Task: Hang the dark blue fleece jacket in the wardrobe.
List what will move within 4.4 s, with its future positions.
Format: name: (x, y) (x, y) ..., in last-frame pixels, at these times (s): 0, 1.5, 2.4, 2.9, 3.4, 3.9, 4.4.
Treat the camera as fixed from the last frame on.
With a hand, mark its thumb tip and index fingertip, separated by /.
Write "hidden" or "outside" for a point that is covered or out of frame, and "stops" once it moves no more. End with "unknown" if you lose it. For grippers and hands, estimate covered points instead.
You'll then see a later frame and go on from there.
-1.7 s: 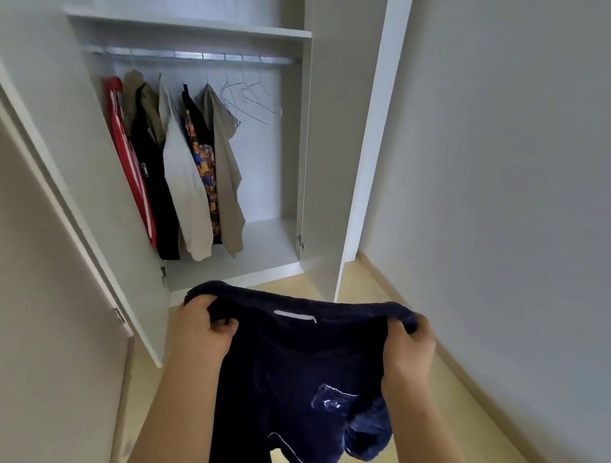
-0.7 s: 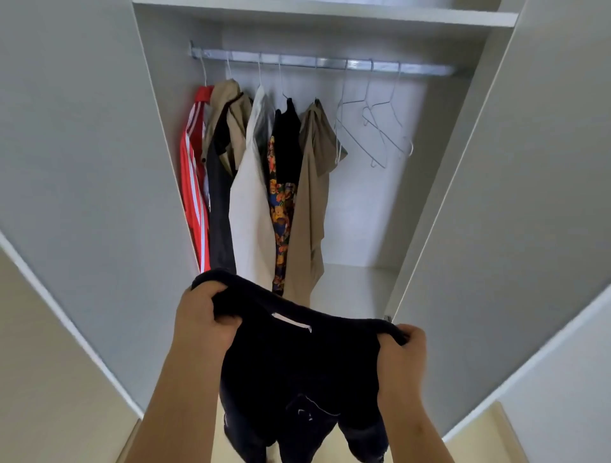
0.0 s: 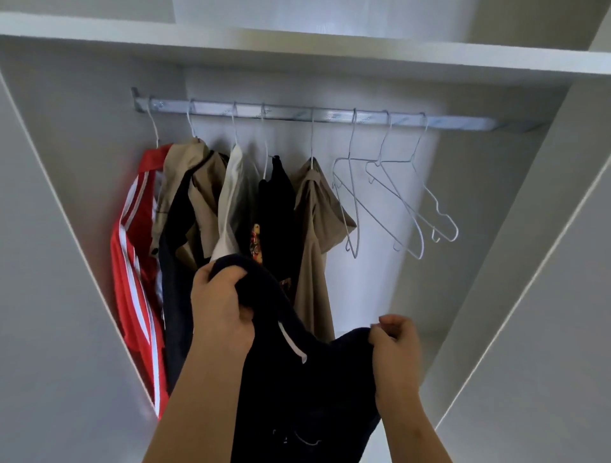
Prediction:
dark blue fleece jacket: (301, 387) (312, 289) (313, 430) outside outside (244, 435) (288, 458)
white wire hanger: (347, 181) (352, 172) (373, 238) (407, 312) (439, 401) (410, 413) (412, 417)
left hand: (242, 268)/(232, 251) (275, 212)/(269, 199) (304, 296)/(285, 264) (313, 327)/(328, 315) (296, 352)/(298, 335) (240, 271)/(225, 274) (311, 304)/(303, 298)
right hand: (374, 329)/(378, 318) (364, 214)/(361, 217) (465, 369)/(481, 422) (434, 387)/(437, 381) (476, 364)/(457, 398) (426, 385)/(428, 426) (412, 376)/(412, 424)

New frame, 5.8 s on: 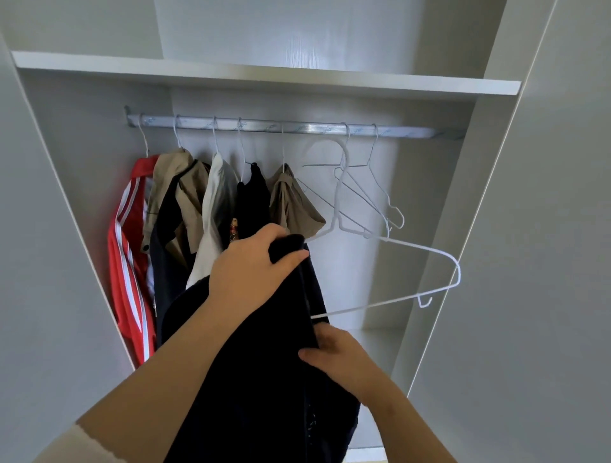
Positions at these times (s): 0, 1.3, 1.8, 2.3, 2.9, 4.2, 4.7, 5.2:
dark blue fleece jacket: (263, 372) (237, 369) (257, 374) (259, 361) (272, 369) (239, 367) (263, 384) (327, 396)
white wire hanger: (344, 253) (267, 265) (276, 268) (272, 251) (341, 273) (271, 243) (301, 279) (364, 293)
left hand: (304, 246)/(290, 235) (223, 276)/(221, 273) (245, 284)/(242, 274) (233, 272)/(235, 260) (225, 285)/(222, 273) (230, 252)/(233, 253) (262, 273)/(265, 277) (268, 273)/(260, 292)
right hand: (299, 352)/(296, 346) (365, 328)/(371, 327) (321, 314)/(318, 311) (342, 274)/(361, 274) (340, 283)/(353, 289) (402, 283)/(400, 270) (296, 282)/(309, 299) (361, 291)/(380, 321)

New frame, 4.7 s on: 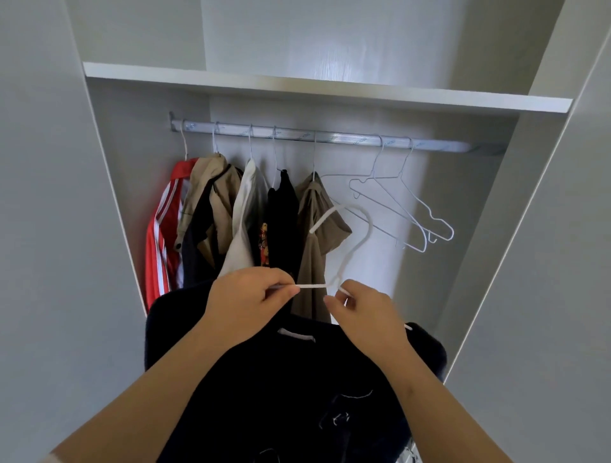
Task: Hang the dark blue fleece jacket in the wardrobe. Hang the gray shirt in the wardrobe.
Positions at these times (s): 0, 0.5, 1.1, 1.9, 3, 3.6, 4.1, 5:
dark blue fleece jacket: (291, 391) (347, 409) (372, 411) (372, 337) (343, 268) (334, 292) stops
white wire hanger: (332, 288) (396, 308) (470, 340) (392, 254) (344, 178) (344, 182) (344, 182) hidden
left hand: (294, 280)/(297, 284) (299, 280)/(288, 299) (363, 292)/(363, 295) (328, 222)/(321, 208) (306, 205)/(319, 185) (311, 229)/(320, 214) (333, 327)/(339, 317) outside
right hand: (327, 291)/(339, 310) (392, 306)/(412, 339) (461, 347)/(490, 375) (389, 263)/(384, 264) (337, 183)/(335, 179) (328, 227)/(338, 201) (360, 342)/(372, 316) outside

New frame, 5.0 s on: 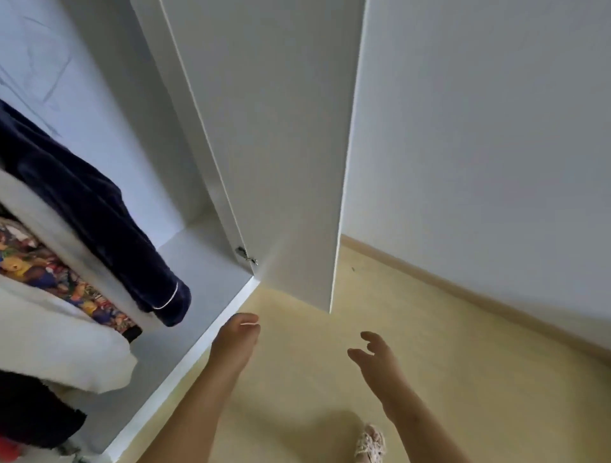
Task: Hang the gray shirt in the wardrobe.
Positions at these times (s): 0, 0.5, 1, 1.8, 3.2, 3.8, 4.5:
left hand: (253, 327)/(261, 318) outside outside unknown
right hand: (348, 353)/(357, 335) outside outside unknown

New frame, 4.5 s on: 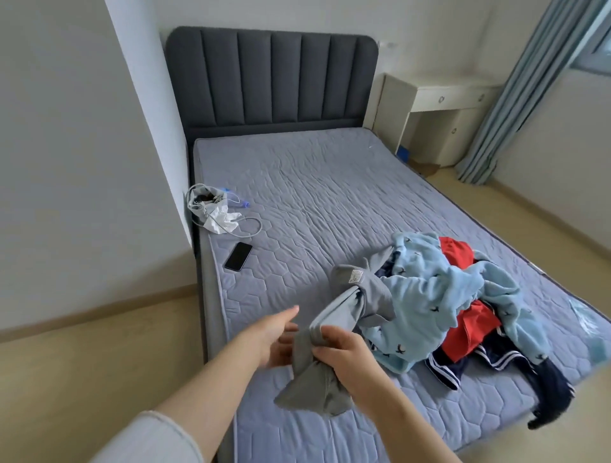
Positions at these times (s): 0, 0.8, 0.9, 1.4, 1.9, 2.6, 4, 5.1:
gray shirt: (339, 329) (338, 335) (335, 347) (375, 362) (362, 304) (290, 246) (264, 330) (286, 337)
left hand: (303, 312)/(305, 330) (305, 323)/(310, 332) (287, 304)/(299, 322) (375, 332)/(381, 324) (359, 274)/(368, 261) (246, 122)/(252, 116) (194, 275)/(198, 269) (228, 274)/(225, 239)
right hand: (314, 353)/(308, 351) (352, 325)/(340, 313) (353, 325)/(343, 320) (384, 349)/(379, 343) (393, 284)/(398, 275) (326, 148)/(315, 112) (287, 299)/(274, 297) (311, 244)/(327, 217)

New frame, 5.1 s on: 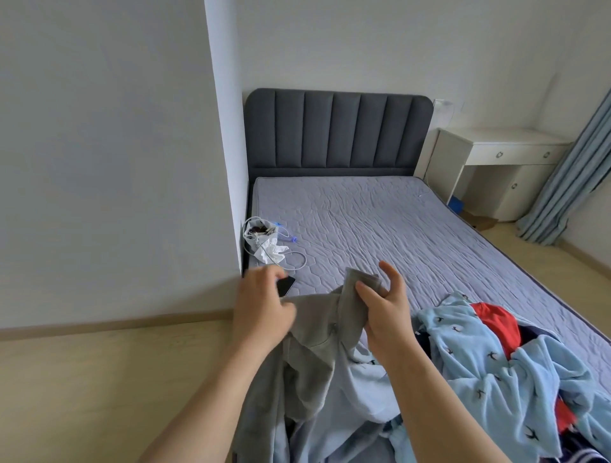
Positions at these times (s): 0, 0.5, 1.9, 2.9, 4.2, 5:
gray shirt: (320, 372) (309, 370) (342, 348) outside hidden hidden
left hand: (280, 299)/(281, 268) (307, 296)/(318, 292) (321, 250)/(332, 246) unknown
right hand: (356, 282)/(373, 259) (341, 342)/(333, 334) (378, 274)/(373, 267) outside outside outside

